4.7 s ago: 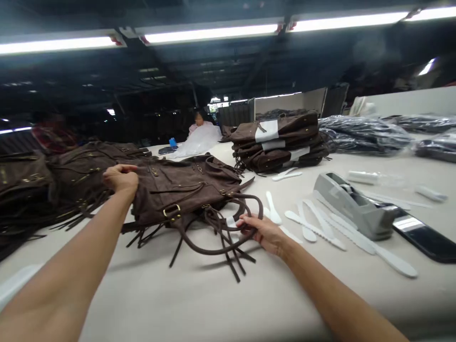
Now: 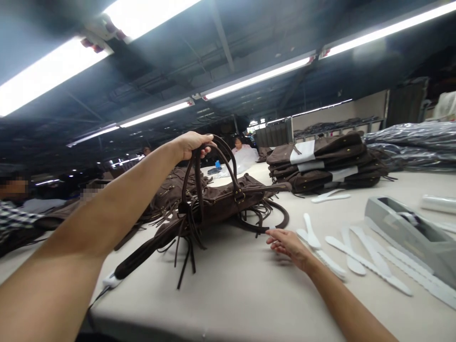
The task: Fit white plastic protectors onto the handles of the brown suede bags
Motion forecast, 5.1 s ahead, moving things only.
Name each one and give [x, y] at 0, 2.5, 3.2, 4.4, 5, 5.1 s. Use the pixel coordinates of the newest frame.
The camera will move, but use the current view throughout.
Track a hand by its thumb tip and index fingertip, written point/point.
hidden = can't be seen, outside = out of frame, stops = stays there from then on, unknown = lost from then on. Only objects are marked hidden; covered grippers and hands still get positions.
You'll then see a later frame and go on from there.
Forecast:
brown suede bag: [217, 204] [226, 217] [228, 209] [207, 226] stops
white plastic handle protector: [360, 249] [360, 249] [348, 237] [278, 276] stops
left hand: [215, 138]/[217, 146] [260, 228]/[257, 219] [278, 237]/[278, 238] [270, 239]/[270, 239] [268, 243]/[270, 248] [268, 244]/[269, 249]

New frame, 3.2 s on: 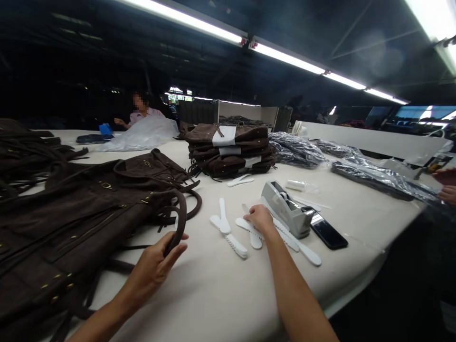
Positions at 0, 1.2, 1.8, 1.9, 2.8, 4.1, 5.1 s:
brown suede bag: [82, 219] outside [7, 267] [8, 267] [1, 271] outside outside
white plastic handle protector: [249, 217] [180, 292] [181, 294] [180, 293] [207, 288] [204, 253] [172, 235]
left hand: [185, 241]/[186, 240] [172, 248]/[172, 247] [170, 254]/[171, 262] [169, 254]/[170, 263] [177, 246]/[177, 257] [157, 233]/[156, 246] [176, 244]/[179, 257]
right hand: [245, 215]/[248, 212] [173, 247]/[178, 246] [174, 248]/[178, 251] [175, 248]/[179, 251] [177, 250]/[179, 255] [166, 266]/[159, 267] [172, 252]/[178, 257]

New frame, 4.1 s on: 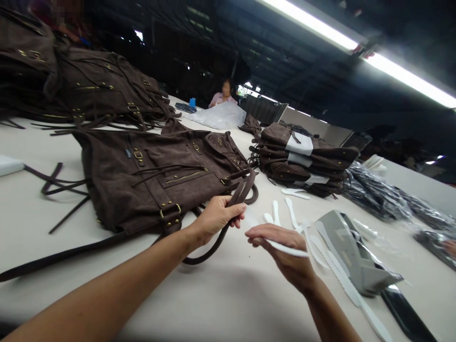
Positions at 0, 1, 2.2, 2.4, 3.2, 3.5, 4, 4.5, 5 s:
brown suede bag: [162, 174] [165, 177] [176, 173] [178, 176] [196, 175] [194, 175] [204, 179] [201, 182] [204, 183]
white plastic handle protector: [279, 245] [243, 211] [246, 214] [247, 218] [255, 224] [252, 227] [252, 234] [251, 230] [255, 227]
left hand: [249, 205]/[242, 214] [255, 222]/[250, 233] [247, 215]/[246, 225] [251, 217]/[248, 219] [255, 224]/[253, 228] [252, 229]/[251, 235] [253, 233]/[254, 235] [252, 230]/[255, 230] [254, 227]/[248, 236]
right hand: [258, 237]/[250, 234] [251, 227]/[249, 233] [250, 221]/[246, 225] [249, 222]/[246, 230] [254, 227]/[252, 227] [248, 228]/[246, 231] [251, 230]/[252, 235] [253, 228]/[252, 232] [259, 224]/[255, 241]

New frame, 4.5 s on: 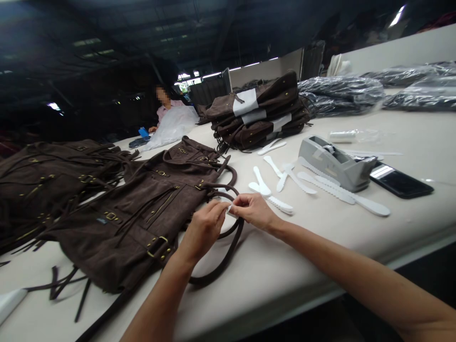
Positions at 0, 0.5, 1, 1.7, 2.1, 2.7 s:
brown suede bag: [141, 209] [140, 209] [143, 206] [126, 212] [116, 210] [127, 208]
white plastic handle protector: [229, 210] [227, 207] [214, 209] [227, 219] [181, 192] [152, 158]
left hand: [227, 210]/[233, 208] [226, 208]/[227, 217] [199, 191]/[198, 200] [218, 196]/[239, 208] [214, 217]/[208, 204] [172, 188]/[170, 190]
right hand: [228, 208]/[232, 211] [223, 203]/[234, 217] [231, 205]/[241, 215] [230, 215]/[240, 227] [240, 213]/[239, 206] [185, 170]/[181, 166]

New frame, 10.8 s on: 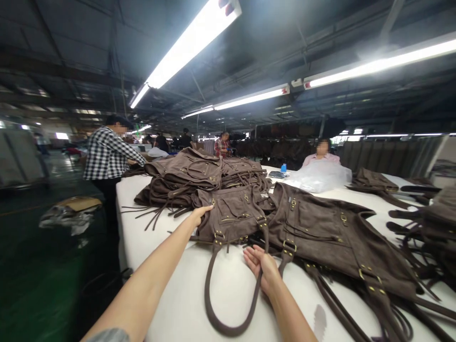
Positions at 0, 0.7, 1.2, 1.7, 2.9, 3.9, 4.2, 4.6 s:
brown suede bag: [234, 215] [259, 177] [242, 237] [310, 299] hidden [351, 314] [349, 312] outside
left hand: [214, 203]/[213, 205] [277, 174]/[274, 177] [188, 220]/[190, 170] [259, 292]/[261, 288] unknown

